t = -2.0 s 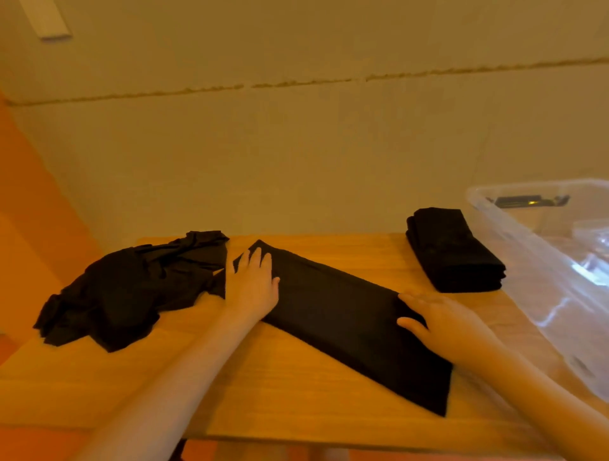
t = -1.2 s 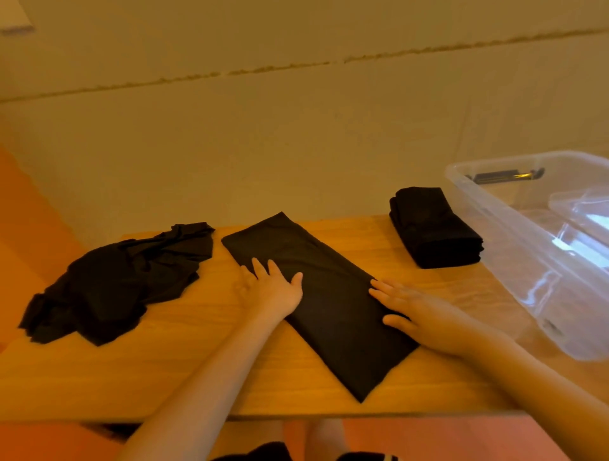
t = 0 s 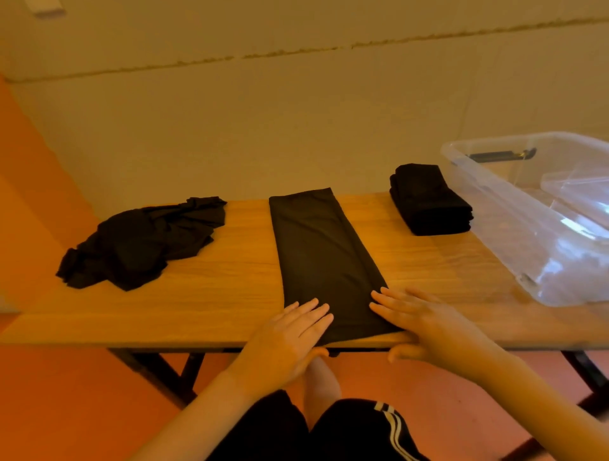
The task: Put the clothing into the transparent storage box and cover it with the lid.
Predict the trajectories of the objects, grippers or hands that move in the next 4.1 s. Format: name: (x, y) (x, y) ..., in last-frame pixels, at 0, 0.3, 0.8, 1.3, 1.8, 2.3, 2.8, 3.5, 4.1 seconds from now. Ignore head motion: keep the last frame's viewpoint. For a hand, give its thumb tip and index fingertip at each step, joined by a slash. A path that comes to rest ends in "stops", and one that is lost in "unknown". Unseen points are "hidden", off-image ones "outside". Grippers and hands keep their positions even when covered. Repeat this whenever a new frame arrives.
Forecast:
black garment, folded: (325, 266) (330, 271) (331, 268) (329, 250) (331, 270) (330, 264) (323, 262) stops
left hand: (328, 352)/(331, 327) (313, 316)/(315, 316) (275, 254)/(285, 257) (291, 184)/(296, 189) (298, 220)/(295, 219) (288, 213)/(288, 210) (282, 214)/(280, 207) (279, 221)/(276, 231) (317, 229)/(311, 211)
right hand: (377, 331)/(374, 315) (381, 316)/(376, 317) (380, 248)/(371, 258) (358, 185)/(355, 187) (349, 214)/(351, 211) (348, 209)/(350, 204) (342, 211)/(347, 214) (342, 208)/(346, 215) (312, 225)/(316, 208)

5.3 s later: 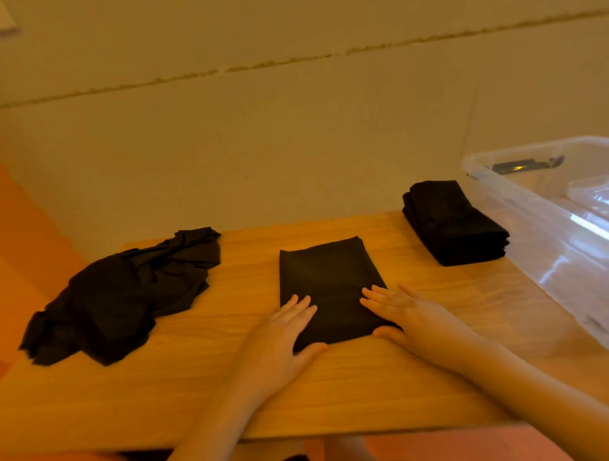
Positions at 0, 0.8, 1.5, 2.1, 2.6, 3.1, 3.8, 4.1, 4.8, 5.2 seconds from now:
black garment, folded: (333, 290) (339, 299) (335, 280) (334, 279) (334, 281) (333, 282) (330, 277) (334, 272) (344, 273) (346, 276)
left hand: (329, 335)/(322, 290) (308, 323)/(306, 306) (297, 257)/(289, 257) (291, 269)/(279, 255) (290, 272)/(278, 258) (289, 277)/(269, 261) (322, 282)/(314, 255) (307, 264)/(287, 258) (296, 256)/(299, 263) (300, 257)/(287, 248)
right hand: (378, 333)/(351, 291) (387, 314)/(374, 300) (361, 252)/(357, 245) (361, 248)/(367, 245) (360, 248)/(364, 248) (367, 247)/(365, 241) (329, 281)/(327, 253) (334, 275)/(345, 246) (367, 252)/(368, 251) (365, 249)/(360, 235)

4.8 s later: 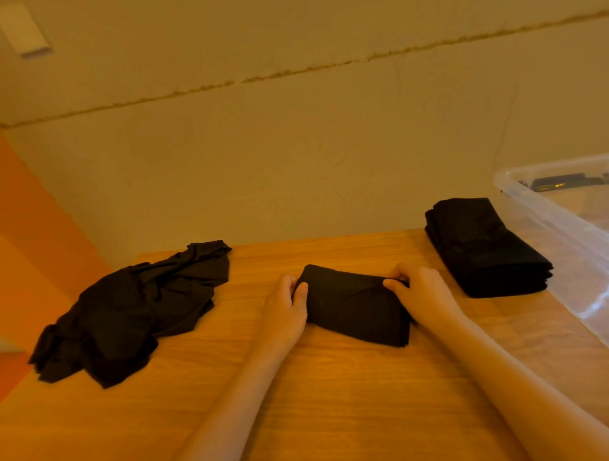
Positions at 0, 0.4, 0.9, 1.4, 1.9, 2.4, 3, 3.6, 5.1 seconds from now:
black garment, folded: (355, 304) (357, 309) (382, 306) (454, 336) (597, 431) (606, 383) (568, 291) stops
thin black T-shirt: (114, 323) (114, 323) (114, 323) (114, 323) (114, 323) (114, 323) (114, 323) (114, 323) (175, 330)
left hand: (304, 280)/(307, 288) (308, 282)/(295, 271) (345, 291)/(320, 267) (339, 293)/(323, 273) (354, 307)/(337, 278) (356, 312)/(337, 282) (276, 334)/(270, 299) (187, 329)/(163, 305) (199, 256)/(190, 266)
right hand: (383, 278)/(384, 276) (381, 275)/(375, 259) (354, 332)/(367, 285) (377, 325)/(384, 272) (485, 390)/(478, 303) (490, 336)/(502, 280) (300, 308)/(304, 274) (207, 310)/(208, 280) (194, 227)/(182, 235)

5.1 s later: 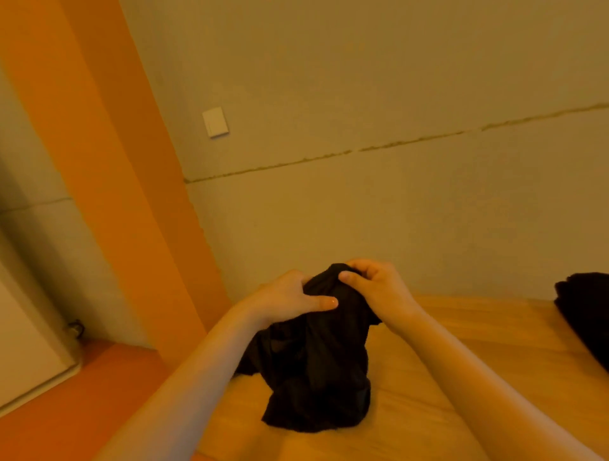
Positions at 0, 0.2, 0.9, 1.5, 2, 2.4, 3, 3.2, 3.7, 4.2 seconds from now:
thin black T-shirt: (322, 352) (373, 338) (459, 304) (430, 306) (427, 295) (428, 305) (419, 290) (417, 274) (425, 287) (413, 249)
left hand: (341, 296)/(333, 303) (347, 237)/(356, 248) (355, 245)/(362, 241) (369, 238)/(359, 247) (387, 227)/(388, 216) (400, 188)/(409, 201) (355, 155)/(360, 181) (331, 123)/(344, 151) (345, 203)/(344, 205) (278, 167)/(290, 176)
right hand: (338, 272)/(331, 277) (364, 237)/(366, 241) (513, 182)/(529, 195) (445, 228)/(434, 236) (427, 207)/(409, 217) (416, 235)/(393, 208) (425, 217)/(411, 209) (429, 188)/(433, 181) (498, 207)/(501, 211) (561, 132)/(572, 137)

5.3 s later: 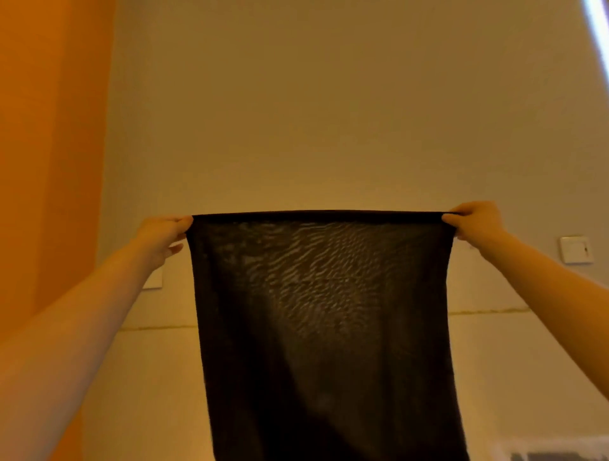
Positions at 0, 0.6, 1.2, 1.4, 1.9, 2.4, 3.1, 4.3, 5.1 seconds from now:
thin black T-shirt: (325, 342) (333, 351) (329, 358) (320, 364) (326, 338) (326, 320) outside outside outside
left hand: (193, 219)/(195, 222) (196, 242)/(198, 240) (186, 250)/(194, 253) (190, 265)/(196, 269) (227, 261)/(227, 260) (203, 254)/(209, 252) (148, 429)/(161, 429) outside outside
right hand: (444, 216)/(444, 218) (445, 217)/(446, 218) (444, 221)/(442, 226) (429, 243)/(425, 245) (410, 246)/(409, 247) (440, 237)/(435, 243) (474, 384)/(460, 393) (465, 444)/(454, 452) outside

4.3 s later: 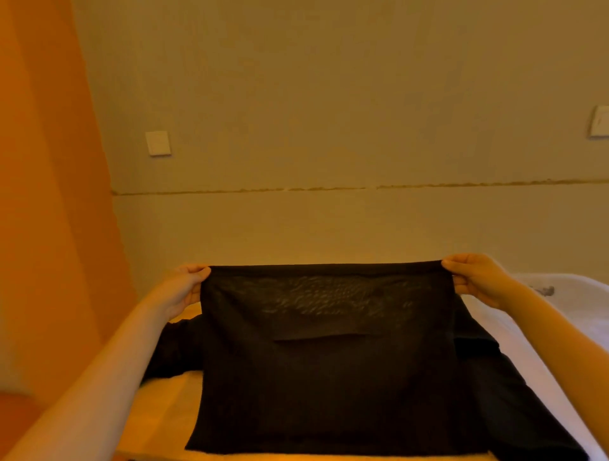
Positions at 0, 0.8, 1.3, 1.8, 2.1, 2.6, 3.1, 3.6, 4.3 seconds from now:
thin black T-shirt: (331, 361) (317, 355) (329, 360) (336, 381) (335, 382) (338, 376) (341, 373) (334, 370) (334, 369)
left hand: (212, 270)/(221, 269) (260, 299)/(262, 292) (230, 318)/(226, 311) (300, 339)/(293, 322) (300, 344)/(289, 325) (303, 321)/(294, 310) (298, 316)/(291, 305) (283, 351)/(278, 334) (300, 384)/(295, 358)
right hand: (443, 263)/(433, 269) (319, 317)/(321, 298) (321, 341)/(320, 326) (328, 343)/(331, 324) (368, 337)/(374, 322) (363, 316)/(371, 305) (369, 309)/(376, 298) (360, 351)/(368, 331) (353, 390)/(356, 360)

